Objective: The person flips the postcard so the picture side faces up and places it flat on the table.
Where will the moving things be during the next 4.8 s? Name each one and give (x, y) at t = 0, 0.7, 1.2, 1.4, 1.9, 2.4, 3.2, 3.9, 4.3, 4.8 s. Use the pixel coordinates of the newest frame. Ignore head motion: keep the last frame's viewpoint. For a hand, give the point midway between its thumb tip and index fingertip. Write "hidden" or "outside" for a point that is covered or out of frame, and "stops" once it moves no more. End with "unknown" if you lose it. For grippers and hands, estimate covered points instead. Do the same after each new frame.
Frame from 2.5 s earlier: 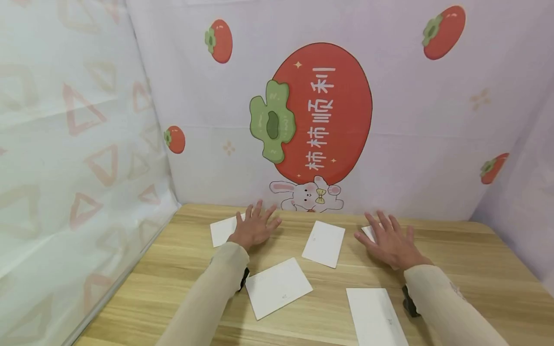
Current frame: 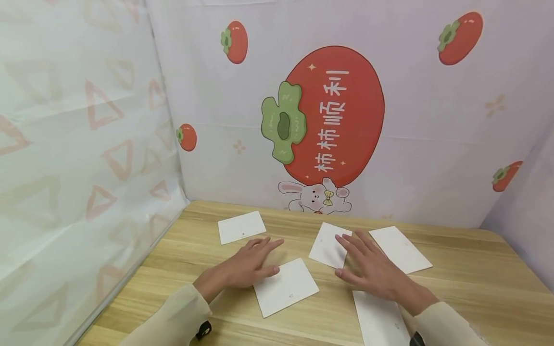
left hand: (281, 255) (276, 280) (275, 301) (275, 304) (274, 306) (270, 303) (267, 303) (261, 283) (257, 272) (252, 265)
right hand: (338, 255) (322, 275) (308, 282) (305, 283) (304, 286) (305, 285) (305, 283) (306, 276) (306, 271) (309, 266)

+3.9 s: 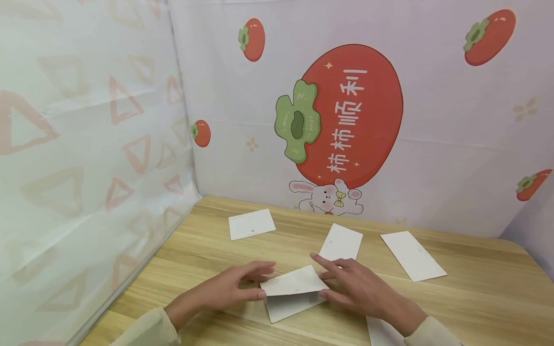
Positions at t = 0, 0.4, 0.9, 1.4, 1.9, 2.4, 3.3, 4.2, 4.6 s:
blue postcard with white back and four lines of text: (294, 282) (293, 280) (291, 282) (289, 274) (287, 258) (287, 253) (281, 257) stops
left hand: (270, 281) (266, 270) (261, 263) (260, 250) (261, 235) (261, 233) (257, 237) (269, 260) (271, 282)
right hand: (316, 277) (316, 272) (319, 267) (314, 257) (312, 248) (309, 243) (307, 252) (299, 281) (301, 292)

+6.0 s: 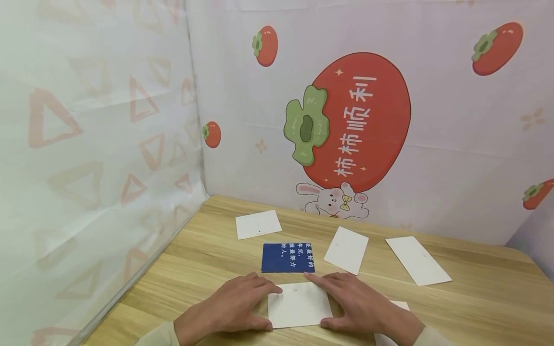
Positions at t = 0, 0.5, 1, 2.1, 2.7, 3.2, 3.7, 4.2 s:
green postcard with white back: (299, 305) (300, 302) (302, 298) (305, 291) (315, 296) (317, 305) (318, 313) (322, 313)
left hand: (277, 313) (274, 312) (274, 301) (276, 294) (286, 276) (288, 281) (290, 290) (291, 293)
right hand: (310, 300) (312, 299) (317, 290) (330, 267) (334, 266) (330, 276) (328, 286) (332, 287)

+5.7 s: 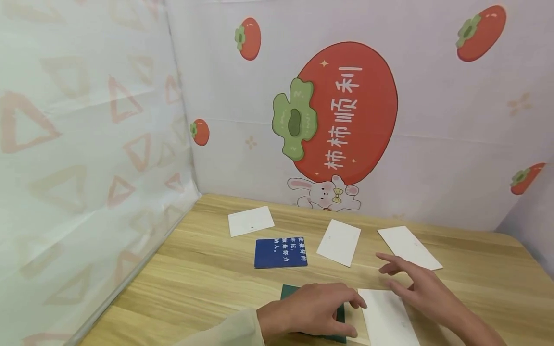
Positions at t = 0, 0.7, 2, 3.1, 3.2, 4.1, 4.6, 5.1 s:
blue postcard with white back and two lines of text: (387, 319) (387, 319) (395, 321) (403, 322) (403, 322) (401, 320) (400, 315) (398, 306)
left hand: (363, 322) outside outside outside outside (394, 342) (390, 334) (384, 322)
right hand: (382, 270) (389, 276) (383, 299) (391, 286) (392, 287) (396, 278) (399, 278) (402, 277)

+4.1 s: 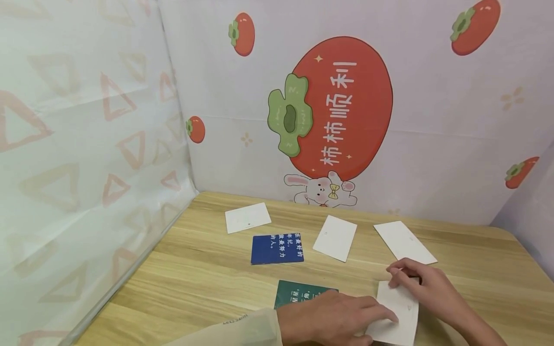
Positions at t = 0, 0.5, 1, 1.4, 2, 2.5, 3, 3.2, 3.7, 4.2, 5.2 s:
blue postcard with white back and two lines of text: (394, 313) (393, 309) (391, 300) (388, 296) (380, 291) (381, 285) (383, 287) (383, 287) (385, 296) (386, 301) (387, 315)
left hand: (388, 335) (385, 327) (378, 316) (378, 311) (374, 295) (370, 290) (368, 291) (368, 290) (366, 293) (366, 296) (362, 299)
right hand: (391, 273) (394, 272) (397, 272) (397, 271) (401, 267) (400, 267) (401, 265) (401, 265) (400, 272) (399, 277) (394, 285)

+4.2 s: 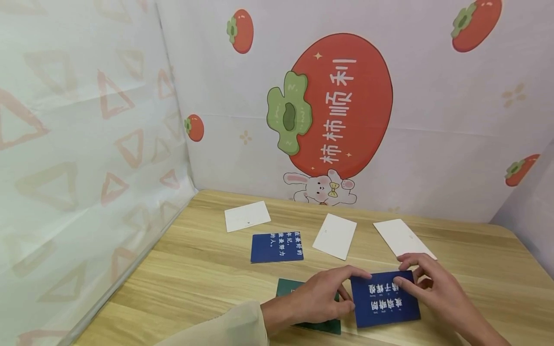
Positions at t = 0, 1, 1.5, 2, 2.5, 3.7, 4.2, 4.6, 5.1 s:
blue postcard with white back and two lines of text: (385, 299) (387, 313) (382, 316) stops
left hand: (366, 295) (362, 297) (356, 289) (349, 277) (334, 250) (326, 240) stops
right hand: (399, 276) (394, 284) (391, 280) (384, 272) (369, 256) (338, 222) (335, 222) (339, 227) (342, 227)

